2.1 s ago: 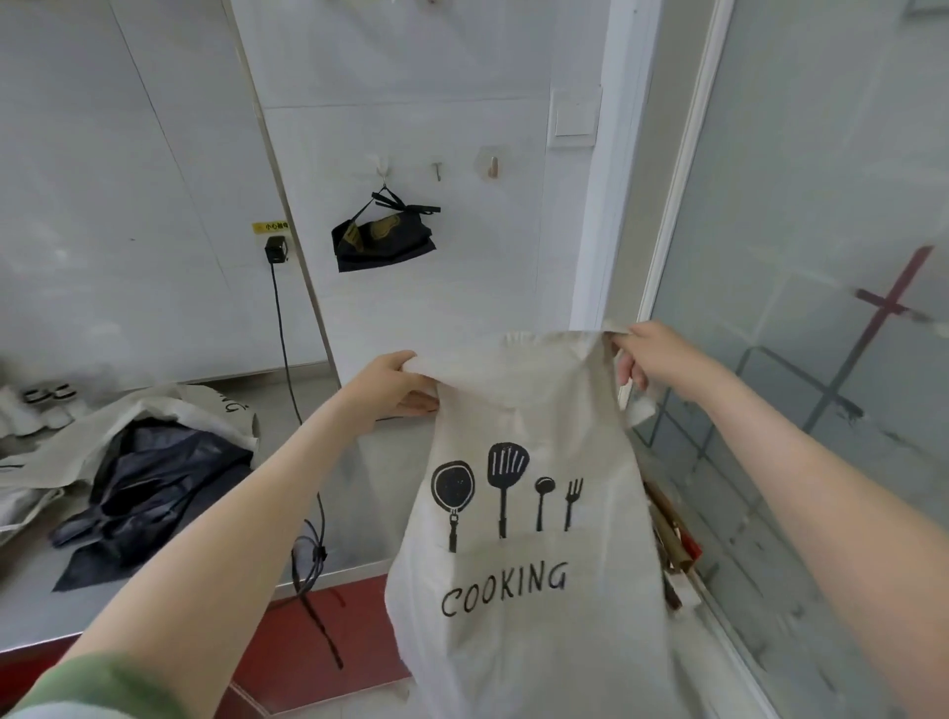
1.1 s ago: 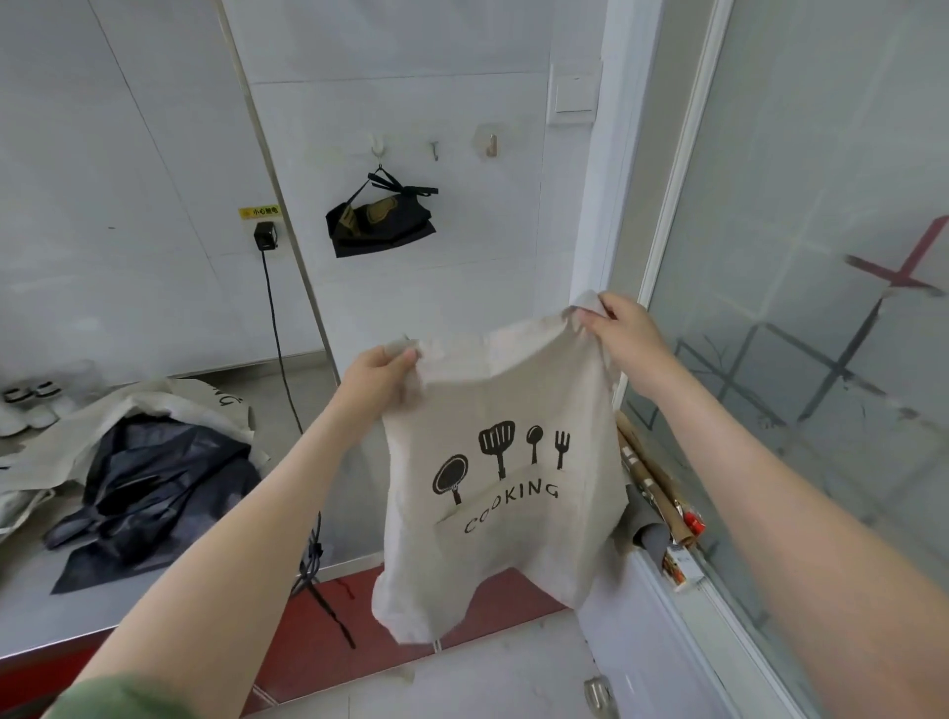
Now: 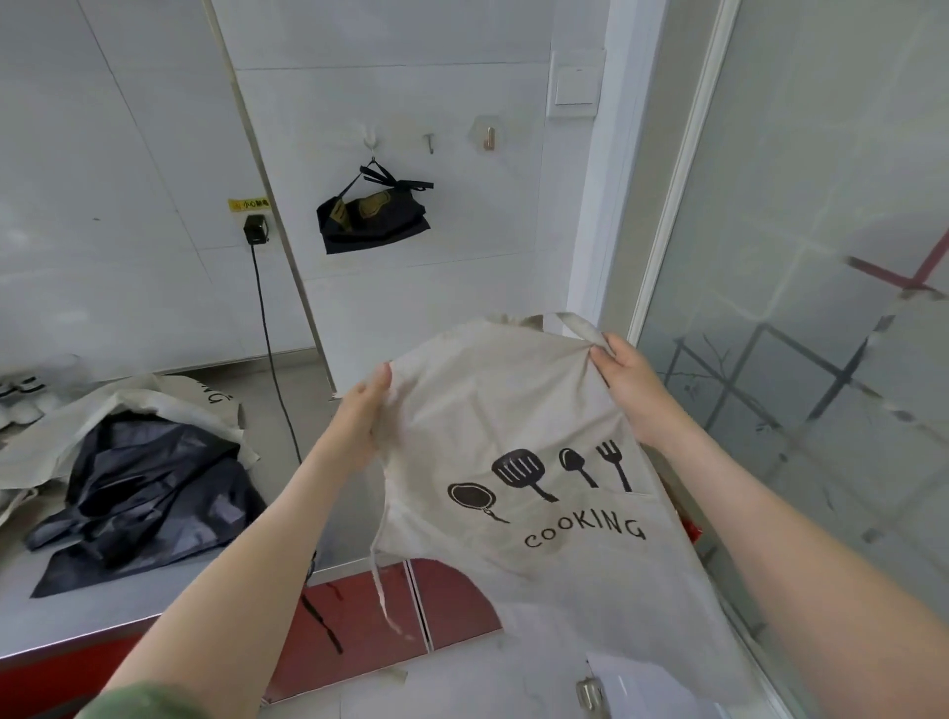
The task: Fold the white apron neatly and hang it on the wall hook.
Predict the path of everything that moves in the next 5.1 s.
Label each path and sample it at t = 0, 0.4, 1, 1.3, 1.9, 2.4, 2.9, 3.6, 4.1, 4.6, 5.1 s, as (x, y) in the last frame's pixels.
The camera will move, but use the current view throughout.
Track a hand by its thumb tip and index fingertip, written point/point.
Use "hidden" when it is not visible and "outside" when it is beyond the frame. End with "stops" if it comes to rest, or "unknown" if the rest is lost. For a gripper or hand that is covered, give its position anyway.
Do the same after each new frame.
white apron with COOKING print: (534, 497) (541, 478) (490, 499) (478, 500) (450, 537) (491, 489) (548, 504) (464, 527) (511, 523) (476, 530) (469, 498)
left hand: (397, 359)/(414, 371) (421, 386)/(424, 409) (404, 400)/(392, 436) (391, 367)/(386, 403) (496, 417)/(495, 423) (421, 425)/(417, 367) (503, 415)/(523, 401) (481, 396)/(466, 421) (467, 466)/(461, 479) (471, 431)/(439, 427) (341, 448)/(342, 465)
right hand: (589, 346)/(576, 354) (625, 323)/(627, 343) (596, 398)/(613, 418) (602, 364)/(616, 387) (486, 367)/(471, 377) (512, 297)/(495, 315) (551, 330)/(550, 352) (489, 393)/(483, 396) (516, 351)/(512, 372) (530, 394)/(518, 402) (569, 357)/(556, 362)

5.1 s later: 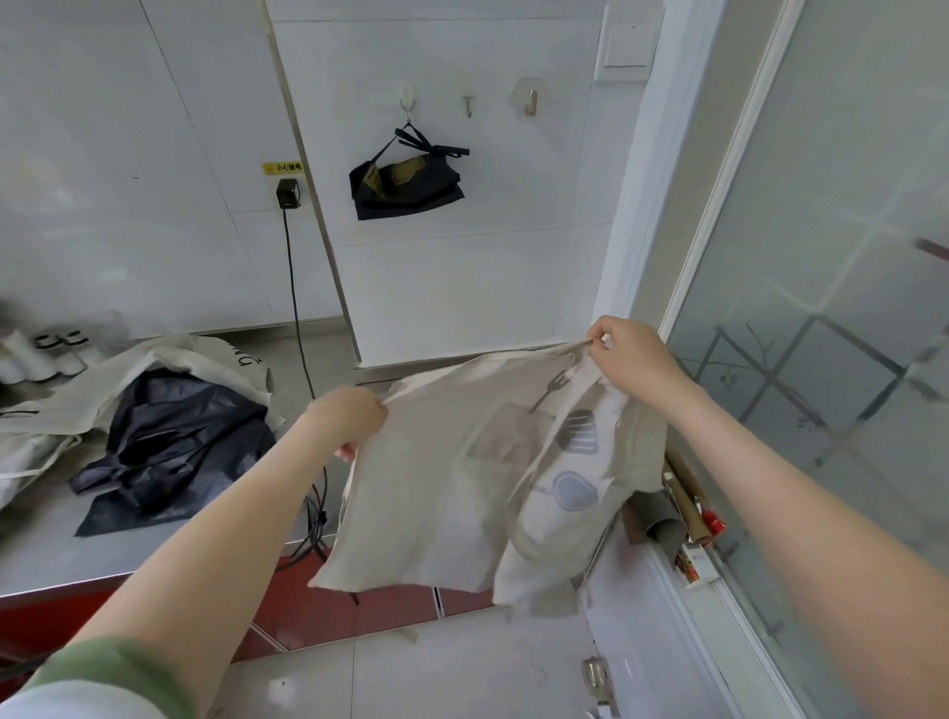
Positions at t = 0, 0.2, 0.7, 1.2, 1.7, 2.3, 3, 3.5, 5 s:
white apron with COOKING print: (489, 474) (496, 457) (525, 432) (452, 424) (465, 406) (451, 413) (464, 444) (446, 409) (454, 449)
left hand: (364, 416)/(364, 433) (359, 387)/(368, 394) (472, 413)/(467, 394) (495, 308)/(489, 324) (403, 402)/(394, 406) (340, 313)/(334, 319) (386, 437)/(389, 437) (427, 410)/(403, 370) (432, 427)/(437, 437)
right hand: (602, 337)/(588, 342) (606, 336)/(595, 344) (541, 311)/(531, 309) (483, 347)/(481, 326) (514, 294)/(523, 302) (555, 330)/(552, 338) (550, 362)/(541, 363) (508, 372)/(538, 331) (532, 420)/(537, 431)

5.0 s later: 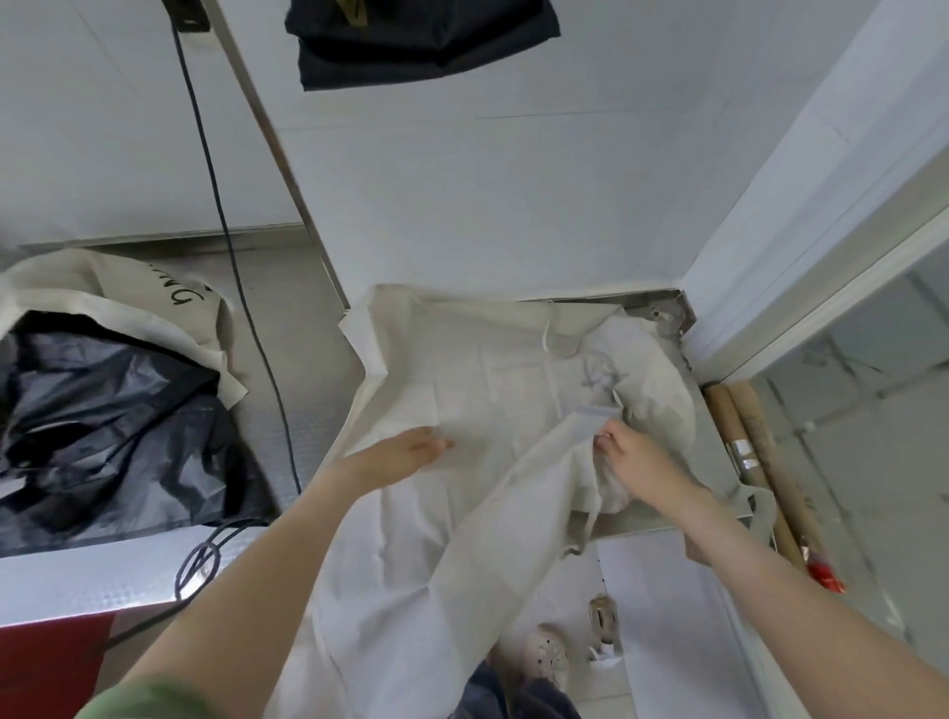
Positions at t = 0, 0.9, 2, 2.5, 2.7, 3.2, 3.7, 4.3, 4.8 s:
white apron with COOKING print: (482, 467) (500, 469) (517, 382) (493, 414) (494, 427) (506, 440) (489, 439) (481, 446) (481, 487)
left hand: (453, 442)/(459, 442) (507, 427)/(505, 431) (370, 456)/(381, 445) (317, 433)/(299, 404) (474, 444)/(463, 403) (460, 496)/(464, 418) (430, 521)/(438, 427) (444, 443)/(449, 395) (449, 386)/(447, 381)
right hand: (600, 432)/(602, 443) (562, 401)/(589, 383) (449, 405)/(468, 352) (453, 476)/(459, 471) (511, 443)/(513, 378) (588, 547)/(602, 530) (629, 373)/(616, 366) (584, 422)/(599, 451) (586, 397)/(573, 385)

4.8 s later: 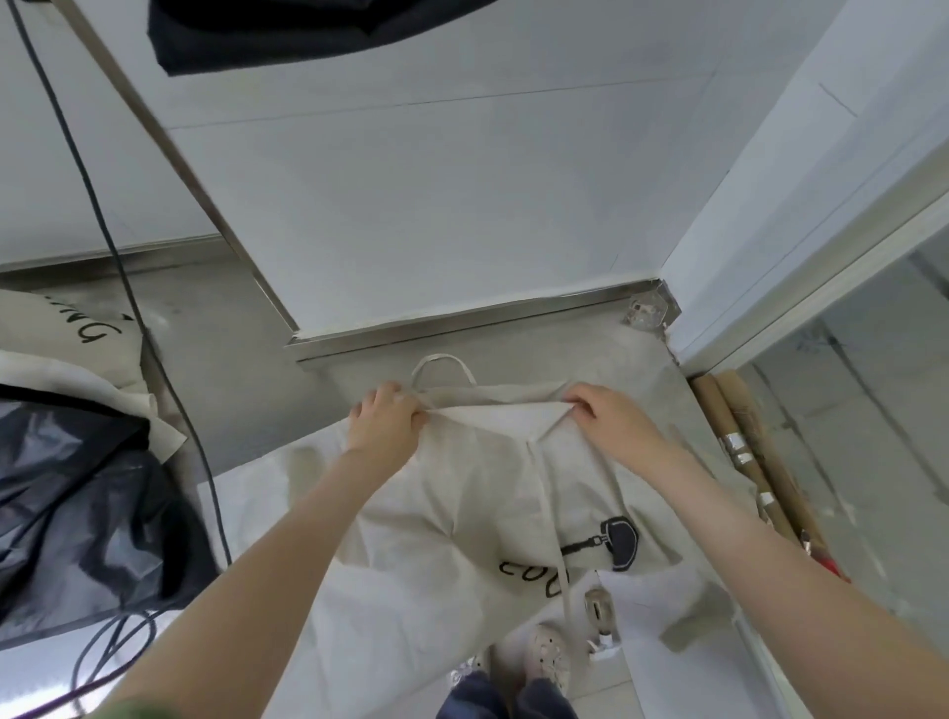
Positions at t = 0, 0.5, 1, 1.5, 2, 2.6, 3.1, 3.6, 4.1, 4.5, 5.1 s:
white apron with COOKING print: (467, 519) (466, 511) (468, 520) (464, 510) (473, 538) (466, 489) (443, 450) (452, 464) (446, 471) (443, 477) (426, 476)
left hand: (421, 409)/(419, 402) (428, 409)/(424, 408) (420, 409)/(424, 407) (421, 414)/(422, 406) (412, 417)/(414, 423) (407, 377)/(394, 377) (516, 472)/(484, 428) (445, 477)/(411, 426) (556, 458)/(525, 433) (610, 535)/(628, 473) (516, 508)/(523, 438)
right hand: (573, 408)/(557, 396) (514, 399)/(499, 363) (543, 402)/(537, 392) (512, 364)/(516, 367) (575, 444)/(532, 434) (559, 355)/(536, 340) (607, 472)/(628, 447) (719, 399)/(712, 417) (679, 470)/(686, 411) (734, 513)/(728, 510) (689, 521)/(682, 507)

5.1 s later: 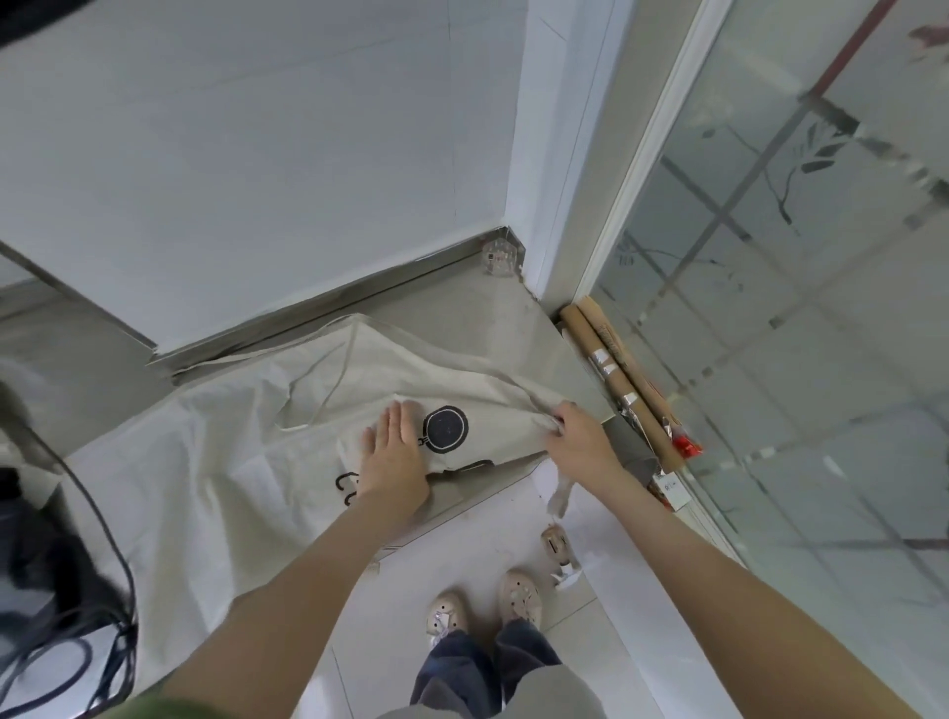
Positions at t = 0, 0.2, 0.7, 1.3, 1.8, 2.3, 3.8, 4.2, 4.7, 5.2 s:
white apron with COOKING print: (304, 452) (292, 459) (309, 455) (332, 468) (336, 464) (344, 472) (230, 406) (283, 365) (316, 425) (323, 366)
left hand: (402, 461)/(398, 397) (376, 486)/(384, 419) (429, 474)/(405, 439) (277, 386)/(268, 366) (285, 360)/(279, 361) (314, 375)/(295, 379) (146, 288)/(69, 276) (168, 251)/(175, 273) (83, 113)/(92, 126) (41, 117)/(86, 118)
right hand: (553, 433)/(547, 422) (558, 408)/(552, 419) (573, 428)/(587, 433) (481, 410)/(480, 415) (477, 398)/(482, 390) (487, 376)/(490, 375) (393, 222)/(384, 225) (451, 148)/(423, 121) (374, 342)/(382, 384) (354, 392)/(365, 408)

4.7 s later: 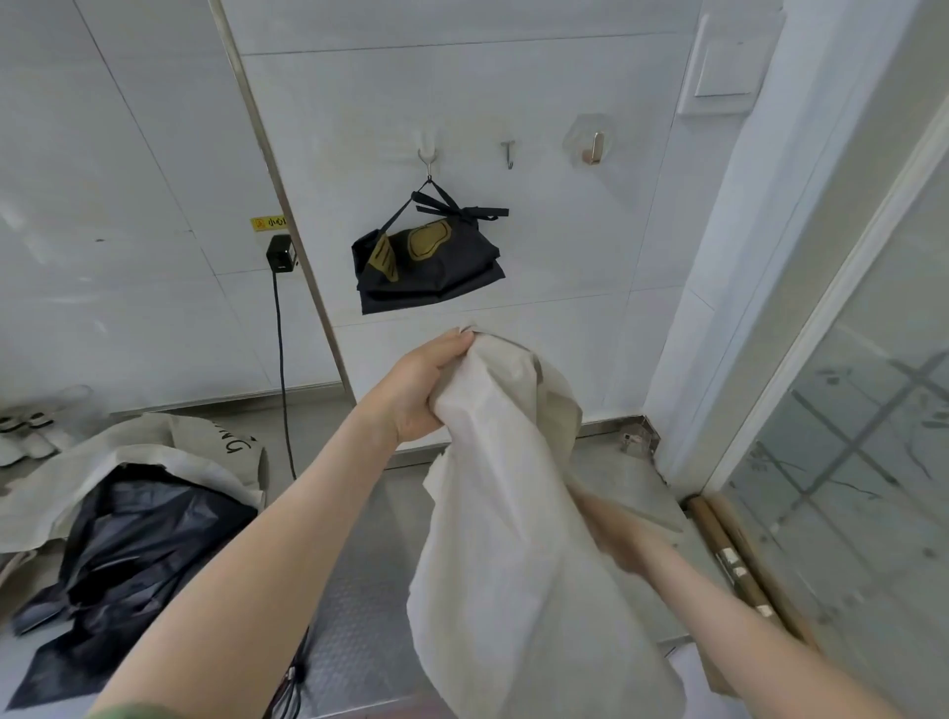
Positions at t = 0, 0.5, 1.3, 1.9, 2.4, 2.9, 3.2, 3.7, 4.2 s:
white apron with COOKING print: (512, 526) (528, 485) (532, 475) (514, 491) (531, 458) (518, 470) (515, 466) (552, 468) (540, 488)
left hand: (477, 335)/(482, 342) (451, 331)/(466, 333) (407, 378)/(422, 380) (412, 411)/(425, 422) (421, 364)/(442, 377) (415, 356)/(426, 359) (418, 366)/(432, 369) (437, 415)/(438, 394) (402, 414)/(392, 422)
right hand: (548, 481)/(544, 515) (531, 513)/(538, 527) (676, 419)/(631, 414) (642, 401)/(614, 393) (615, 413)/(600, 382) (655, 359)/(631, 365) (648, 371)/(619, 378) (663, 361)/(647, 359) (630, 387)/(655, 373)

